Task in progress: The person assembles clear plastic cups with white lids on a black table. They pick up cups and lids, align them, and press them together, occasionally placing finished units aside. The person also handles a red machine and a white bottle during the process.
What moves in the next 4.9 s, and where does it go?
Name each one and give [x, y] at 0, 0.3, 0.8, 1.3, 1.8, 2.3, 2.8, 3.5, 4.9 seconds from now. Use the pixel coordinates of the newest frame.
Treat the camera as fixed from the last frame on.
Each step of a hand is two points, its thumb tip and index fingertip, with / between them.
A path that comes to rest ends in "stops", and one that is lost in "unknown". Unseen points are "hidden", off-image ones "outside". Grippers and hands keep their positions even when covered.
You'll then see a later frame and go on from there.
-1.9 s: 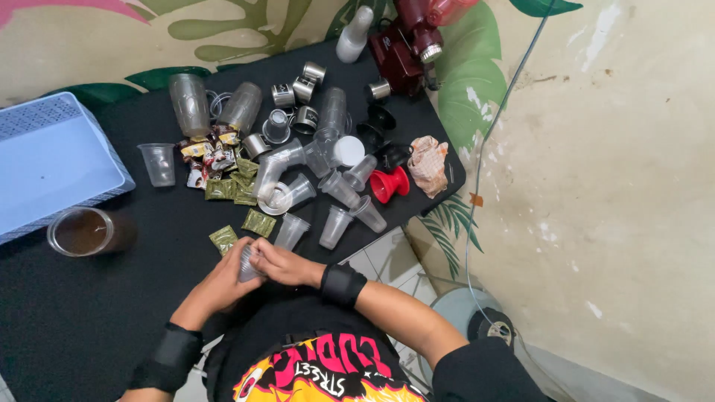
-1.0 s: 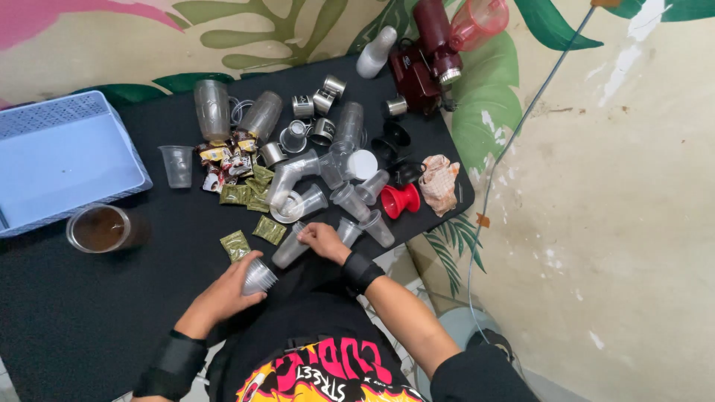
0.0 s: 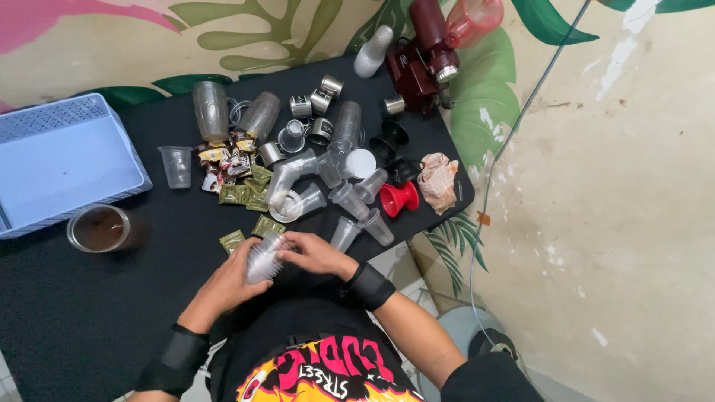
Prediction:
stack of clear plastic cups: [260, 266] [263, 266] [266, 267] [270, 266] [241, 275] [264, 272] [305, 274] [328, 244] [327, 244]
clear plastic cup: [270, 250] [274, 254] [277, 252] [281, 253] [328, 205] [297, 233] [318, 249] [336, 234] [346, 209]
left hand: [267, 284]/[256, 239] [270, 287]/[263, 242] [269, 291]/[273, 237] [272, 288]/[274, 238] [254, 287]/[227, 255] [272, 288]/[266, 243] [305, 295]/[310, 249] [342, 253]/[324, 232] [343, 248]/[318, 232]
right hand: [279, 256]/[275, 250] [282, 258]/[275, 259] [289, 259]/[281, 256] [291, 251]/[284, 253] [357, 199]/[349, 203] [317, 230]/[312, 228] [327, 251]/[323, 248] [344, 240]/[333, 242] [361, 202]/[353, 203]

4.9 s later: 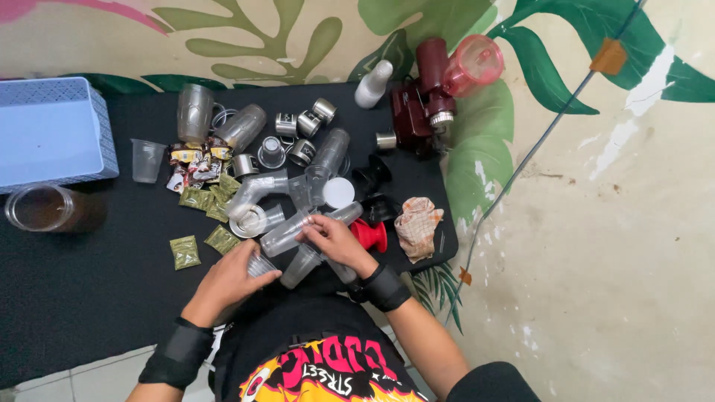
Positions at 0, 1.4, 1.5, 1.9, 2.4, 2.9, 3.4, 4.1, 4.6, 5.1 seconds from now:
stack of clear plastic cups: [260, 268] [285, 261] [283, 262] [293, 258] [284, 258] [277, 269] [277, 279] [283, 277] [254, 284] [269, 281]
clear plastic cup: [285, 234] [301, 242] [303, 238] [300, 246] hidden hidden hidden hidden hidden hidden
clear plastic cup: [299, 267] [299, 267] [299, 267] [299, 267] [299, 267] [299, 269] [291, 248] [300, 238] [305, 254] [292, 259]
clear plastic cup: hidden hidden hidden hidden hidden hidden hidden [287, 246] [264, 248] [278, 246]
left hand: [276, 275]/[256, 253] [300, 269]/[280, 246] [300, 269]/[277, 247] [310, 270]/[288, 213] [301, 264]/[280, 236] [291, 280]/[275, 248] [290, 292]/[274, 242] [293, 295]/[281, 233] [266, 298]/[243, 242] [281, 298]/[263, 236]
right hand: [306, 230]/[300, 229] [306, 225]/[310, 234] [317, 214]/[319, 230] [310, 226]/[302, 245] [297, 237]/[291, 248] [304, 268]/[309, 253] [310, 245]/[311, 246] [318, 235]/[311, 238] [314, 249]/[314, 244] [303, 227]/[299, 223]

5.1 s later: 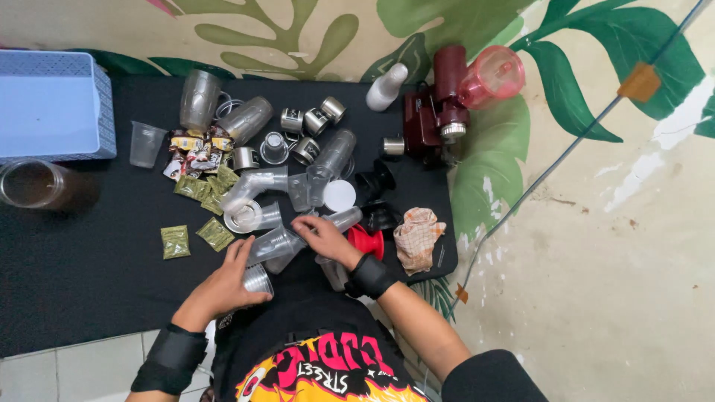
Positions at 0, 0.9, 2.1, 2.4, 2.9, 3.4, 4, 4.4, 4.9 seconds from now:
stack of clear plastic cups: [256, 281] [251, 270] [246, 282] [246, 273] [263, 265] [256, 269] [264, 262] [263, 270] [251, 243]
clear plastic cup: [281, 260] hidden [274, 256] [275, 250] [270, 255] [294, 235] [269, 256] hidden hidden
left hand: [267, 300]/[254, 234] [264, 286]/[245, 238] [258, 300]/[250, 258] [258, 288]/[242, 243] [274, 285]/[260, 238] [268, 287]/[252, 244] [279, 283]/[262, 237] [270, 295]/[267, 246] [220, 289]/[222, 265]
right hand: [297, 227]/[294, 223] [286, 256]/[281, 254] [291, 248]/[291, 250] [297, 244]/[293, 246] [280, 266]/[278, 265] [308, 219]/[310, 228] [269, 263]/[270, 263] [261, 285]/[261, 269] [246, 260]/[245, 245]

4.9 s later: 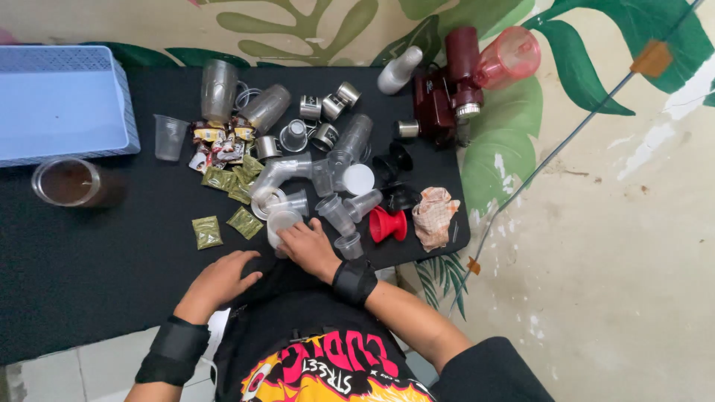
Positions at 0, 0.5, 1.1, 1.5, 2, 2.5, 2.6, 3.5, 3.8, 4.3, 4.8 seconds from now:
stack of clear plastic cups: [284, 231] [286, 222] [278, 228] [278, 228] [278, 228] [284, 233] [285, 231] [294, 239] [285, 244] [278, 248] [249, 267]
clear plastic cup: [349, 247] [349, 247] [349, 247] [349, 247] [349, 247] [349, 247] [349, 247] [345, 254] [330, 242] [310, 226] [276, 245]
left hand: [258, 276]/[257, 253] [233, 283]/[236, 263] [250, 308]/[253, 301] [274, 312]/[306, 282] [295, 297]/[303, 282] [288, 263]/[297, 221] [287, 259]/[296, 212] [300, 258]/[302, 216] [292, 263]/[288, 218] [280, 267]/[278, 224] [263, 279]/[261, 238]
right hand: [281, 248]/[278, 233] [275, 241]/[282, 226] [275, 187]/[278, 195] [301, 163]/[295, 171] [329, 161]/[323, 168] [334, 159]/[332, 166] [335, 160]/[331, 167] [347, 245]/[351, 241] [342, 237]/[337, 234] [332, 227]/[328, 222] [285, 253]/[291, 245]

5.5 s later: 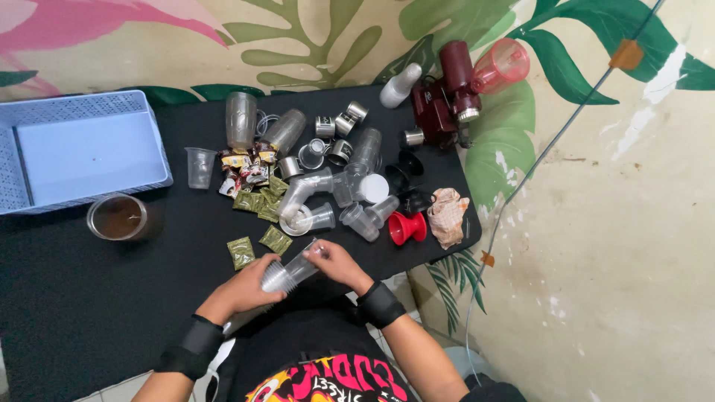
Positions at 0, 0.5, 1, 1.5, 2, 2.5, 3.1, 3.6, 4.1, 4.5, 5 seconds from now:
stack of clear plastic cups: [268, 284] [265, 282] [272, 288] [289, 279] [291, 269] [290, 266] [297, 264] [299, 259] [295, 271] [286, 267] [308, 250]
clear plastic cup: [304, 264] [334, 239] [335, 242] [335, 242] [335, 242] [335, 242] [330, 244] [336, 244] [297, 266] hidden hidden
left hand: [281, 297]/[279, 259] [275, 299]/[272, 256] [282, 301]/[281, 264] [302, 305]/[298, 256] [264, 302]/[269, 269] [265, 298]/[267, 274] [290, 291]/[302, 244] [297, 280]/[296, 239] [299, 287]/[294, 240] [279, 287]/[279, 257] [293, 289]/[277, 247]
right hand: [305, 259]/[310, 263] [327, 251]/[326, 247] [302, 263]/[303, 243] [286, 293]/[281, 266] [291, 292]/[282, 254] [284, 287]/[278, 244] [325, 257]/[326, 227] [337, 256]/[348, 223] [290, 300]/[288, 252] [287, 279]/[279, 247] [306, 264]/[308, 228]

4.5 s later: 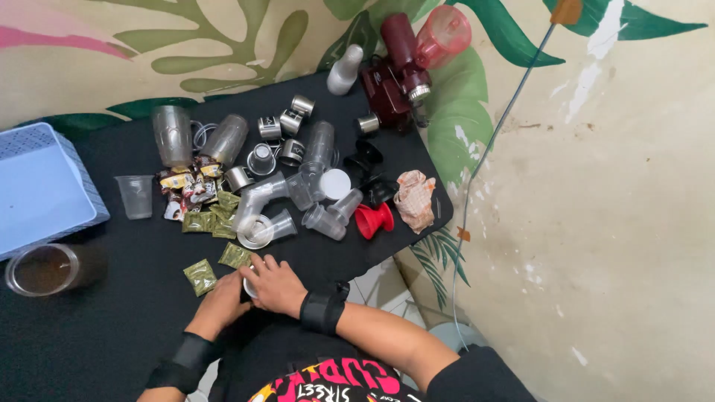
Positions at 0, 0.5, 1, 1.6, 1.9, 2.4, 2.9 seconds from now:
stack of clear plastic cups: [254, 285] [272, 265] [323, 224] [355, 169] [366, 120] [359, 95] [354, 99]
left hand: [251, 306]/[246, 275] [265, 305]/[244, 264] [308, 245]/[301, 218] [368, 175]/[362, 150] [364, 137]/[354, 106] [352, 124]/[340, 95] [355, 129]/[345, 102]
right hand: [255, 298]/[241, 267] [272, 280]/[269, 243] [341, 211]/[337, 204] [357, 187]/[354, 153] [360, 138]/[367, 108] [356, 100]/[367, 80] [352, 104]/[360, 88]

